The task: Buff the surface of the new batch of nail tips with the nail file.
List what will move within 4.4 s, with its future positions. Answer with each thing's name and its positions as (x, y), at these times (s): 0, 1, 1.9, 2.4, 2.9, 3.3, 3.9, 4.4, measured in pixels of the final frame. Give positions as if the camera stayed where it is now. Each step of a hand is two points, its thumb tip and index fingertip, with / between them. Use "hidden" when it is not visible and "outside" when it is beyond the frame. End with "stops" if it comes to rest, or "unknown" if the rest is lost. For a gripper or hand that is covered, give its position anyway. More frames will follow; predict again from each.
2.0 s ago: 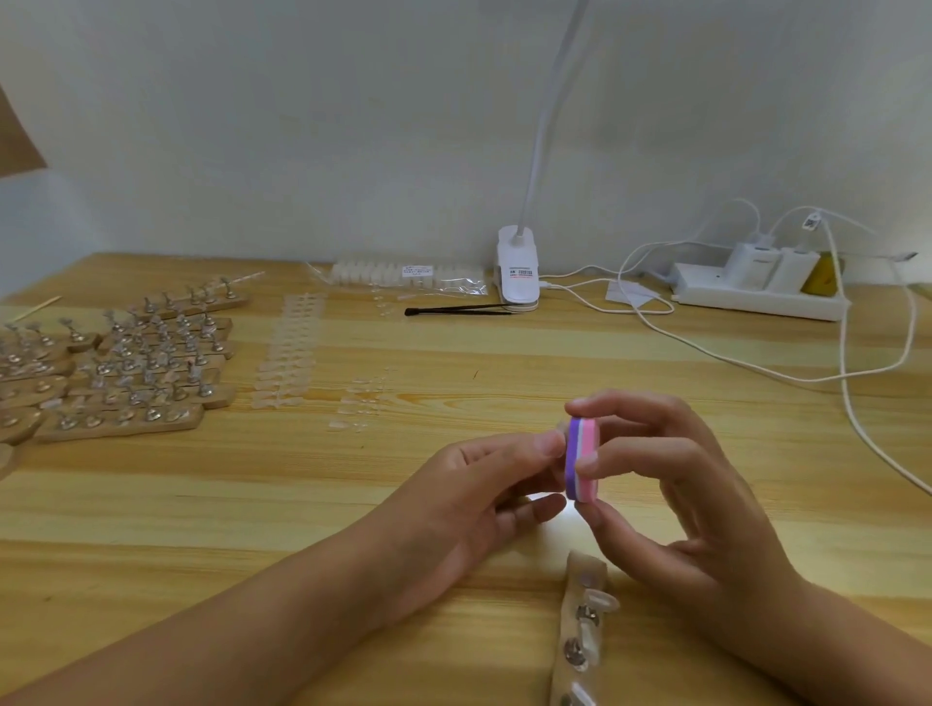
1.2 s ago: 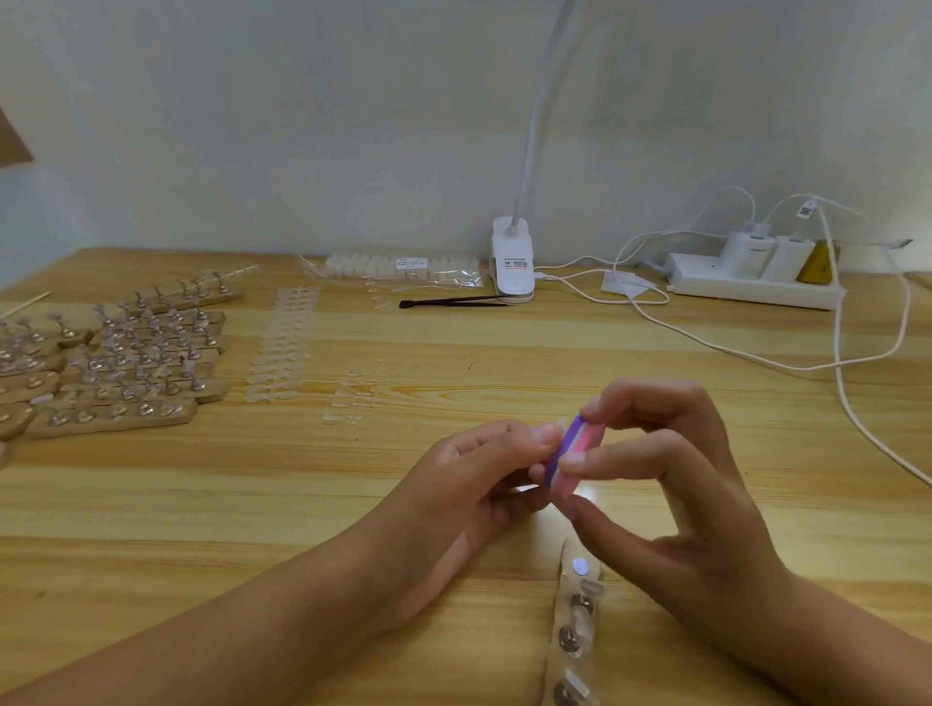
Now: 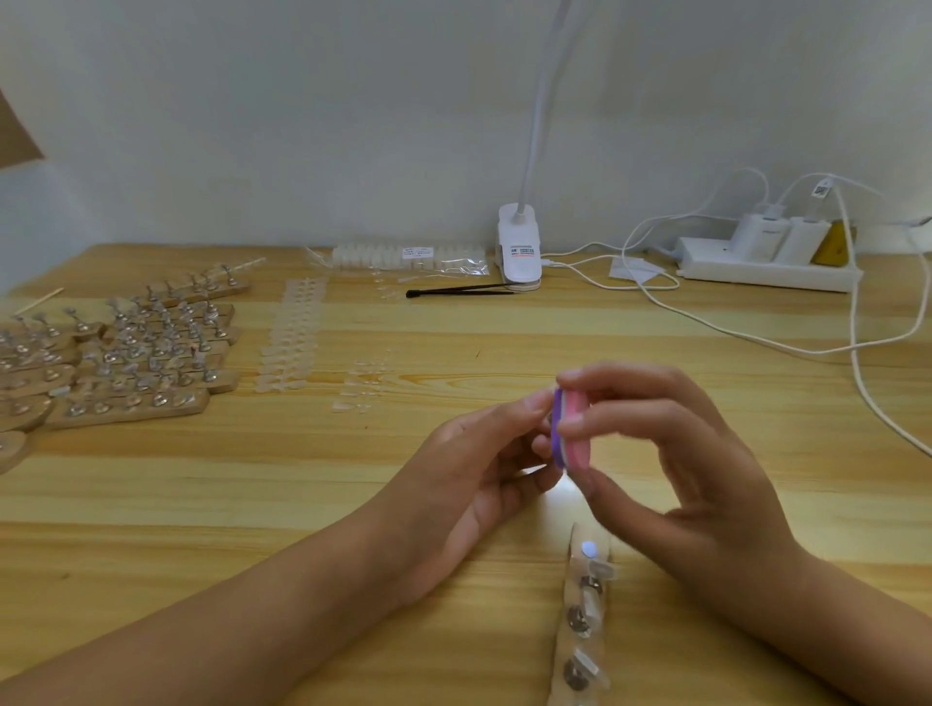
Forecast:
pink and purple nail buffer: (569, 428) (638, 364) (624, 374) (618, 378) (612, 385) (568, 453) (581, 452) (606, 414)
metal stand with clear nail tip: (596, 579) (596, 579) (596, 579) (586, 574) (510, 406) (514, 411) (548, 420) (542, 416)
left hand: (548, 397)/(579, 409) (622, 519)/(627, 528) (574, 551)/(620, 530) (577, 546)/(568, 536) (516, 412)/(515, 367) (532, 420)/(516, 400) (539, 424)/(550, 392) (544, 441)/(559, 410)
right hand: (572, 457)/(565, 421) (641, 378)/(628, 347) (631, 388)/(611, 361) (623, 393)/(608, 365) (626, 398)/(595, 361) (569, 463)/(543, 442) (583, 455)/(553, 430) (599, 437)/(586, 388)

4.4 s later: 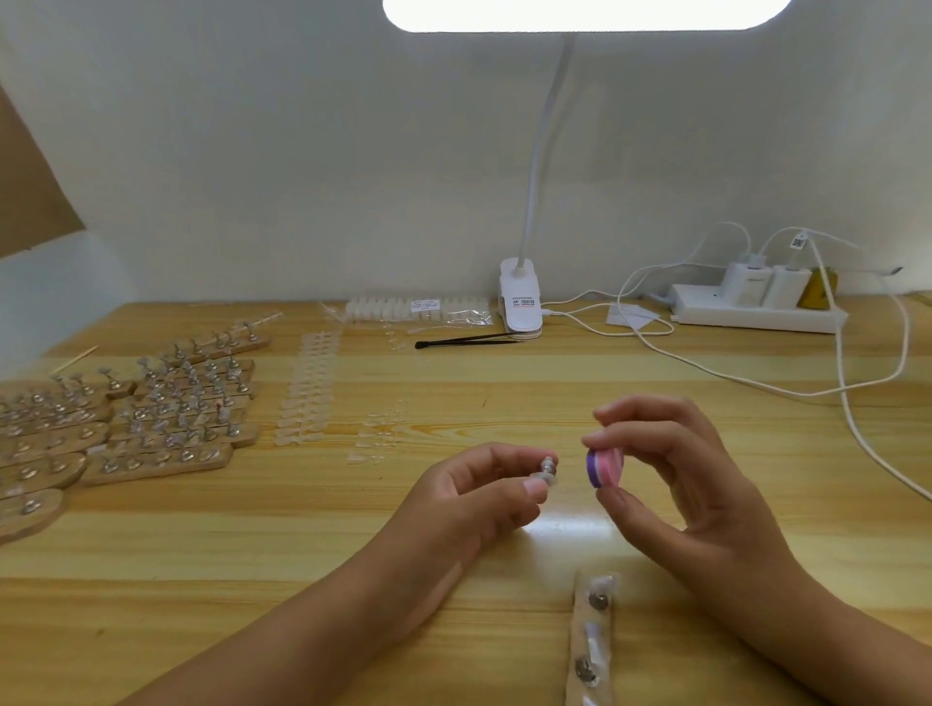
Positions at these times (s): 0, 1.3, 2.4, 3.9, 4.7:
pink and purple nail buffer: (604, 467) (591, 480) (595, 476) (593, 494) (617, 489)
metal stand with clear nail tip: (546, 470) (542, 471) (554, 494) (563, 505) (555, 491)
left hand: (548, 495)/(562, 463) (561, 485)/(554, 465) (576, 508)/(565, 486) (586, 524)/(575, 499) (572, 504)/(566, 491)
right hand: (600, 489)/(585, 443) (599, 490)/(593, 452) (611, 467)/(594, 450) (584, 463)/(585, 461) (600, 466)/(607, 460)

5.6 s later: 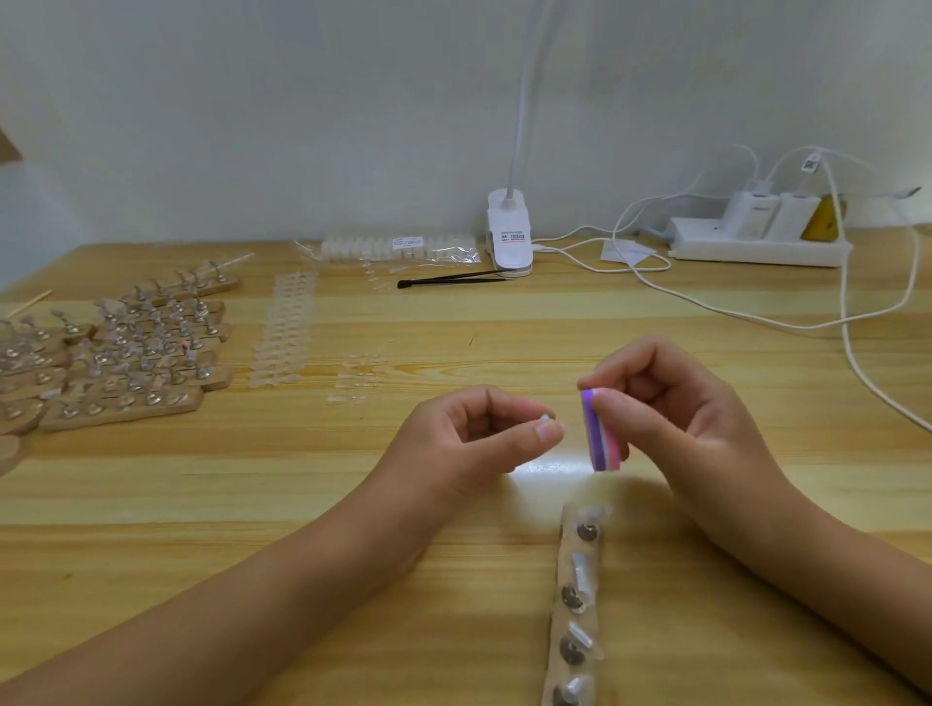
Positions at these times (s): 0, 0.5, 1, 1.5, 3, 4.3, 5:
pink and purple nail buffer: (600, 429) (573, 445) (580, 434) (584, 427) (580, 432) (589, 414) (581, 420)
metal stand with clear nail tip: (546, 419) (547, 414) (548, 409) (548, 404) hidden (552, 409) (537, 403)
left hand: (564, 433)/(561, 418) (560, 427)/(560, 419) (556, 421)/(557, 415) (550, 413)/(556, 403) (550, 425)/(551, 413) (556, 427)/(564, 395) (549, 418)/(550, 404)
right hand: (577, 404)/(584, 399) (560, 415)/(562, 415) (581, 412)/(584, 399) (595, 411)/(573, 400) (575, 426)/(547, 406) (602, 398)/(567, 378) (595, 413)/(568, 388)

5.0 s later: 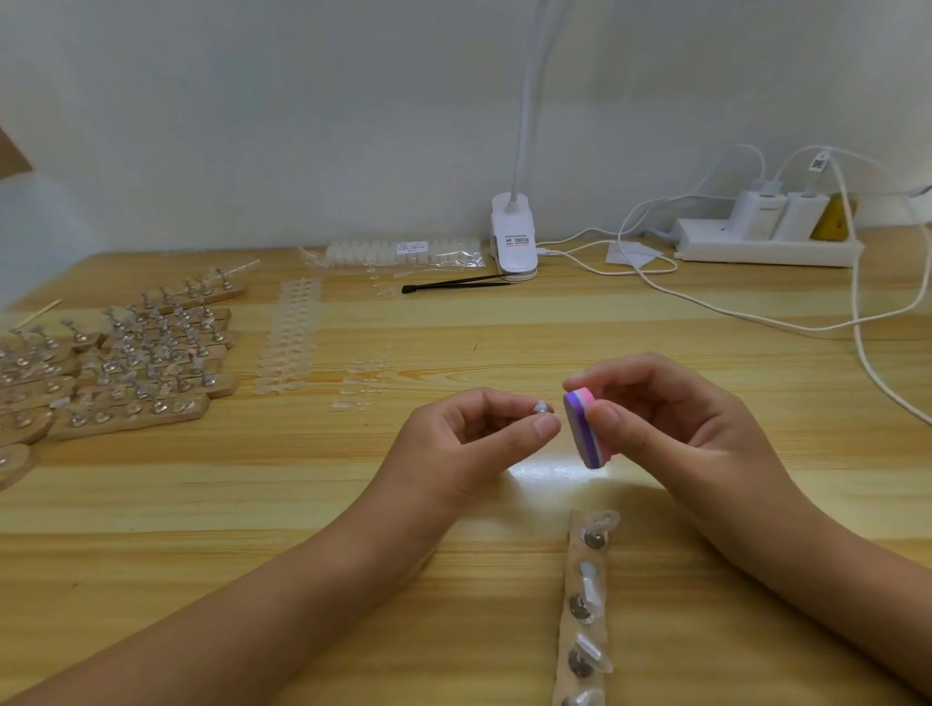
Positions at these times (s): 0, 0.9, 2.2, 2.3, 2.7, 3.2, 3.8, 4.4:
pink and purple nail buffer: (587, 426) (578, 420) (575, 418) (554, 438) (570, 424) (570, 410) (604, 362) (563, 397)
right hand: (601, 420)/(573, 394) (589, 417)/(579, 385) (586, 425)/(597, 397) (581, 434)/(589, 403) (597, 415)/(598, 386) (590, 425)/(605, 398) (619, 369)/(611, 325) (588, 415)/(553, 363)

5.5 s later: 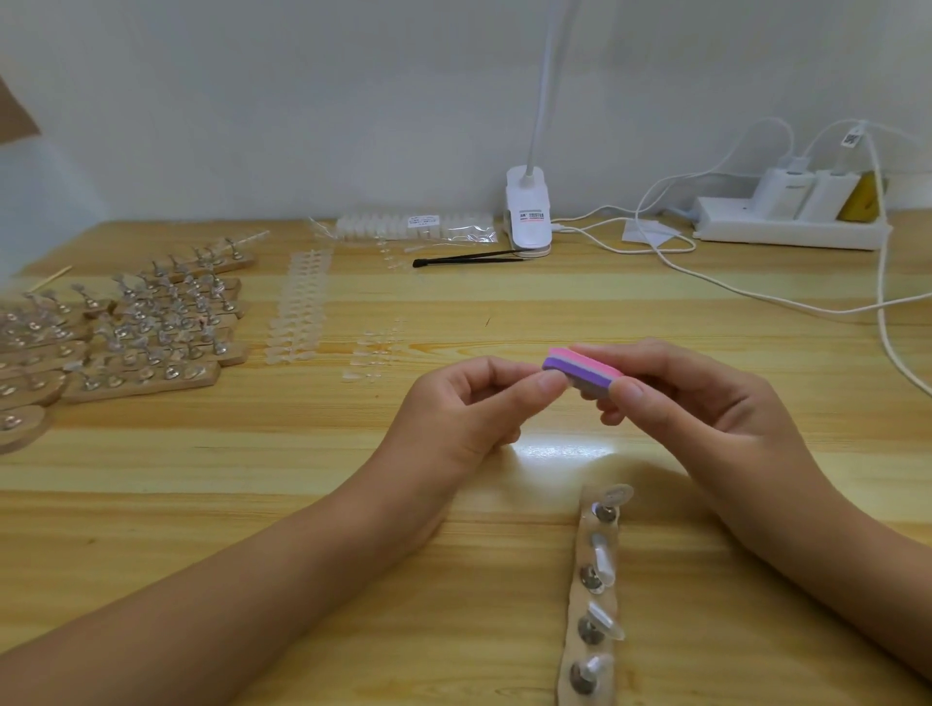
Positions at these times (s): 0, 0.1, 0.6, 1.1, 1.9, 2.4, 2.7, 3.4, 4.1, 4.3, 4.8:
pink and purple nail buffer: (582, 371) (568, 382) (582, 383) (582, 378) (580, 392) (582, 383) (583, 382) (590, 378) (583, 390) (586, 386) (591, 375)
metal stand with clear nail tip: hidden hidden hidden hidden hidden hidden hidden (568, 403) (579, 413) (582, 417) (590, 425)
left hand: (573, 394)/(567, 392) (593, 413)/(583, 407) (562, 373)/(561, 381) (566, 384)/(569, 388) (567, 376)/(556, 401) (564, 391)/(558, 403) (562, 384)/(553, 393) (581, 413)/(575, 416) (563, 380)/(551, 404) (565, 385)/(560, 402) (607, 444)/(604, 439)
right hand: (605, 392)/(570, 358) (598, 398)/(560, 367) (600, 415)/(583, 325) (593, 416)/(571, 332) (590, 427)/(567, 343) (596, 412)/(571, 333) (600, 414)/(576, 333) (602, 413)/(577, 339) (595, 424)/(571, 346) (602, 418)/(574, 340) (606, 410)/(579, 337)

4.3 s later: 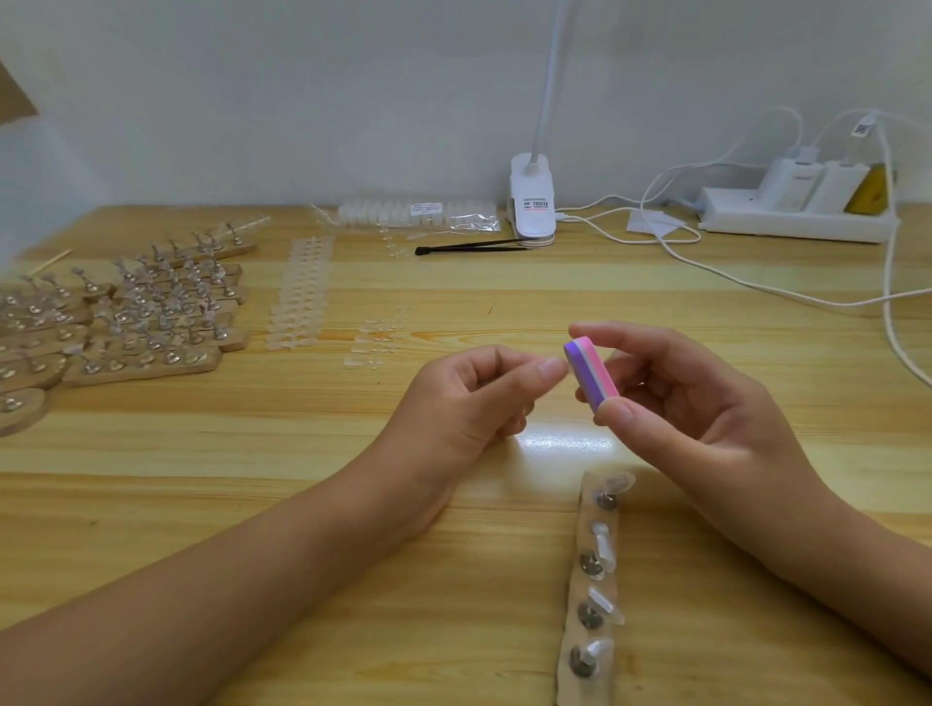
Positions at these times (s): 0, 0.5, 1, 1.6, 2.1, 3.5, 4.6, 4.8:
pink and purple nail buffer: (590, 374) (596, 363) (619, 344) (610, 353) (608, 354) (604, 368) (593, 387) (593, 378)
metal stand with clear nail tip: (586, 404) (594, 413) (598, 501) (607, 518) stops
left hand: (569, 373)/(564, 390) (610, 432)/(607, 427) (600, 495)/(602, 491) (609, 488)/(584, 493) (585, 535)/(593, 529) (584, 398)/(589, 396) (586, 395)/(565, 406) (586, 395)/(567, 407)
right hand: (606, 406)/(579, 328) (610, 398)/(584, 324) (629, 361)/(607, 312) (615, 367)/(595, 320) (626, 371)/(594, 323) (634, 382)/(574, 334) (617, 401)/(566, 344) (622, 390)/(563, 338)

